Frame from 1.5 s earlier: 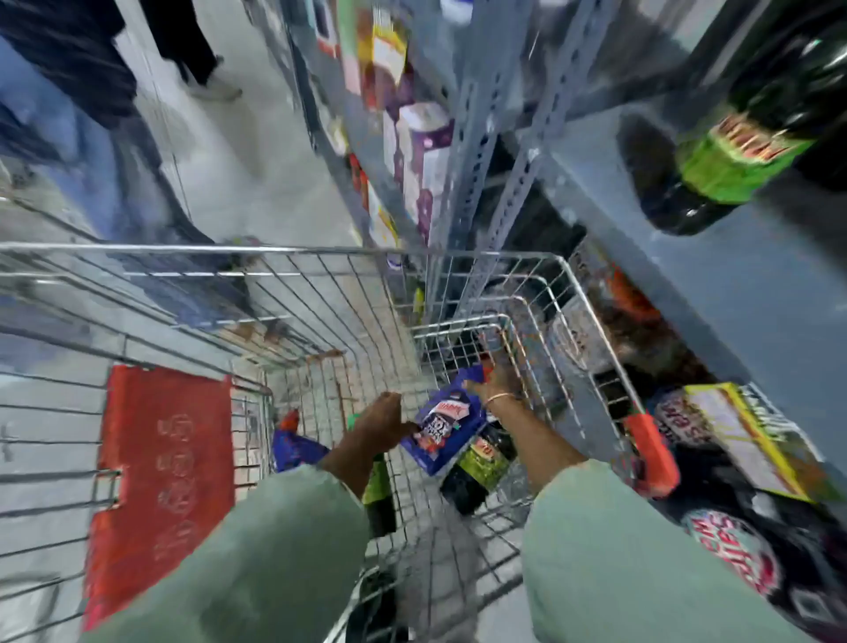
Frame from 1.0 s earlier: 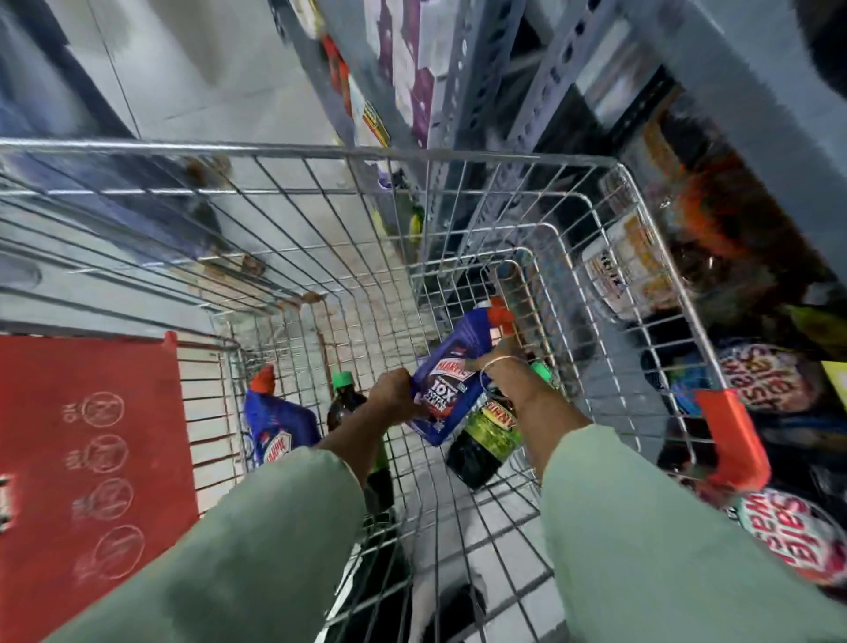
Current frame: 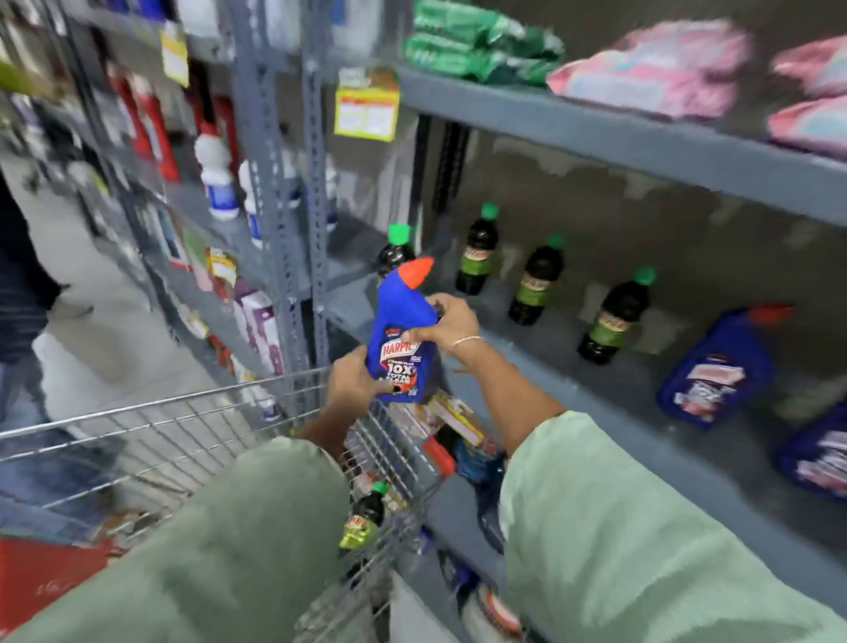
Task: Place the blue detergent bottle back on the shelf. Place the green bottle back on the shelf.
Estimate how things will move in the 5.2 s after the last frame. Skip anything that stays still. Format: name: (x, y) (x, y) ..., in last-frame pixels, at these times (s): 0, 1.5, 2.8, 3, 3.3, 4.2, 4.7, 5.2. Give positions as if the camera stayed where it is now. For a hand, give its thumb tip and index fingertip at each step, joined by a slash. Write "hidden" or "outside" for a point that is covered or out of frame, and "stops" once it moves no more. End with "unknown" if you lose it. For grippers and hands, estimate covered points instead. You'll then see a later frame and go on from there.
blue Harpic detergent bottle: (401, 337) (717, 439) hidden hidden hidden (703, 436) (703, 436) hidden
dark bottle with green cap and label: (363, 521) hidden (360, 530) (364, 535) (351, 509) (448, 314) (456, 307) (469, 311)
left hand: (410, 388)/(391, 362) (672, 488)/(643, 440) (350, 549)/(335, 551) (361, 558)/(346, 554) (356, 532)/(338, 527) (445, 358)/(431, 337) (452, 347)/(439, 326) (320, 401)/(304, 386)
right hand: (417, 343)/(430, 317) (706, 436)/(754, 402) (349, 498)/(370, 506) (349, 508)/(371, 512) (329, 487)/(354, 480) (426, 303)/(458, 288) (438, 298)/(466, 277) (379, 301)/(421, 276)

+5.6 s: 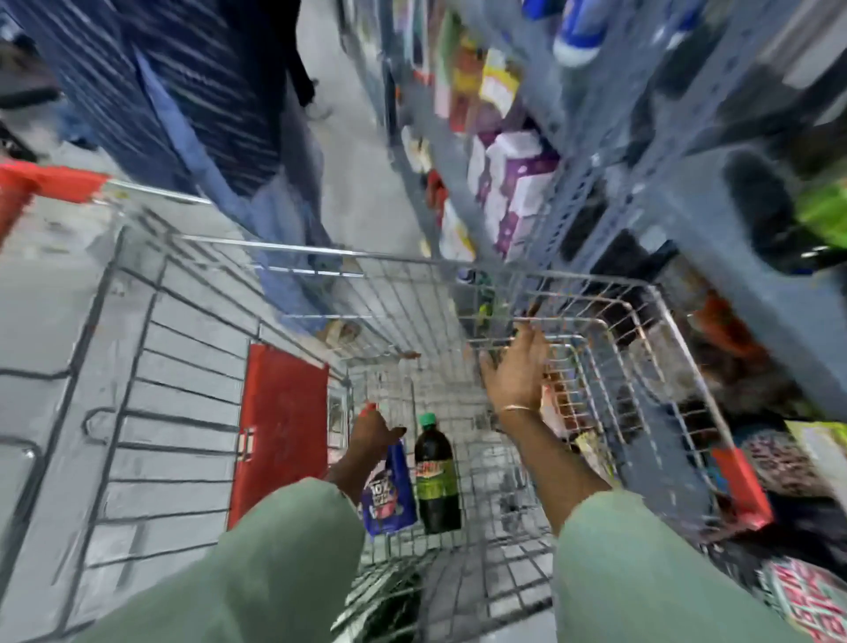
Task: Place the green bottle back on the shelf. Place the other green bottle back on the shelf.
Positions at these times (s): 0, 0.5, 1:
dark bottle with green cap and label: (435, 477) (439, 476) (515, 413)
left hand: (405, 429)/(394, 437) (445, 477)/(423, 459) (536, 445)/(515, 424)
right hand: (480, 358)/(515, 333) (414, 444)/(440, 438) (501, 384)/(523, 373)

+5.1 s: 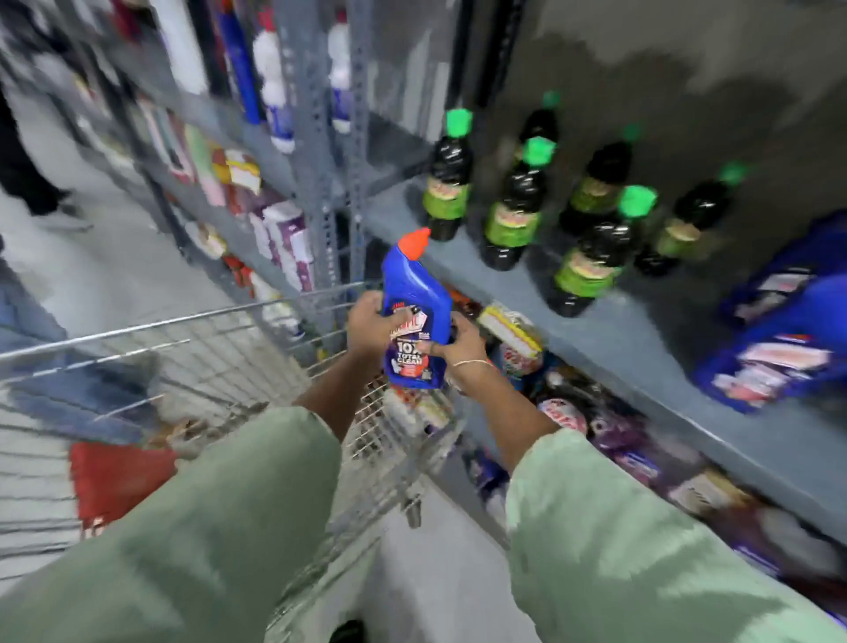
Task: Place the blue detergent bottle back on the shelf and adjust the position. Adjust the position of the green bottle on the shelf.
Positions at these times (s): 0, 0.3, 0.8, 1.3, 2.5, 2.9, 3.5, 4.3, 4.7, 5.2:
blue Harpic detergent bottle: (781, 351) (781, 351) (781, 351) (781, 351) (781, 351) (781, 351) (781, 351) (782, 369) (793, 370) (793, 370)
blue Harpic detergent bottle: (414, 318) (617, 331) outside outside outside outside outside stops
left hand: (419, 318)/(406, 315) (647, 340)/(609, 317) outside outside outside outside (716, 369)/(696, 343) (711, 383)/(711, 369) (670, 339)/(660, 329) (573, 270)/(554, 229)
right hand: (421, 358)/(429, 328) (610, 384)/(631, 351) outside outside outside outside (782, 400)/(810, 404) (779, 388)/(787, 395) (767, 391)/(785, 432) (552, 313)/(590, 301)

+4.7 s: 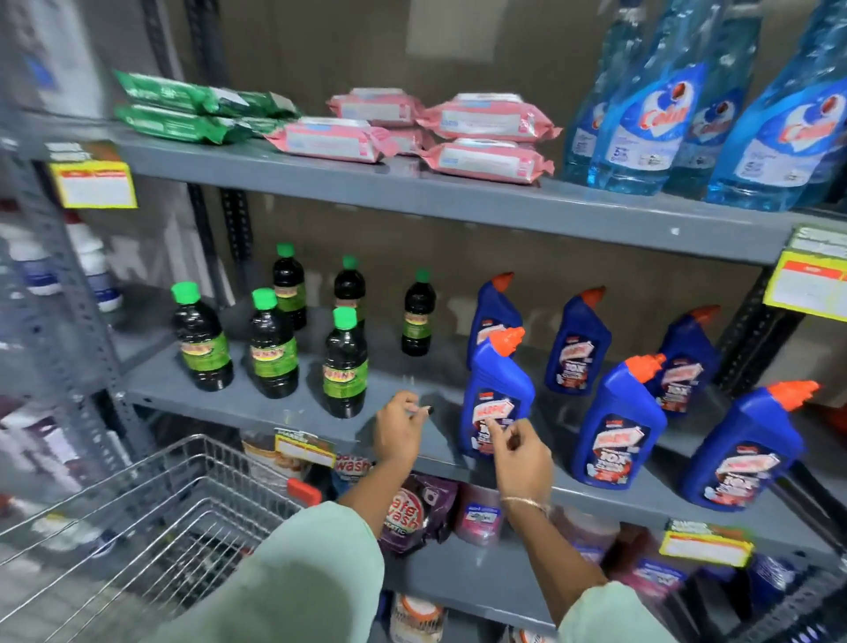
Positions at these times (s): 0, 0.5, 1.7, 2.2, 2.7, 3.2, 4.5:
dark bottle with green cap and label: (273, 347) (273, 347) (273, 347) (273, 347) (270, 349) (302, 354) (299, 361)
dark bottle with green cap and label: (345, 366) (344, 363) (388, 377) stops
left hand: (416, 407)/(410, 400) (332, 377)/(313, 347) (389, 378)/(380, 352) (355, 362)/(347, 348) (268, 349)/(254, 324) (289, 359)/(287, 333) (300, 401)/(289, 375)
right hand: (482, 422)/(500, 448) (330, 419)/(363, 395) (370, 413)/(394, 393) (359, 410)/(391, 406) (249, 397)/(294, 367) (276, 394)/(306, 380) (347, 422)/(379, 419)

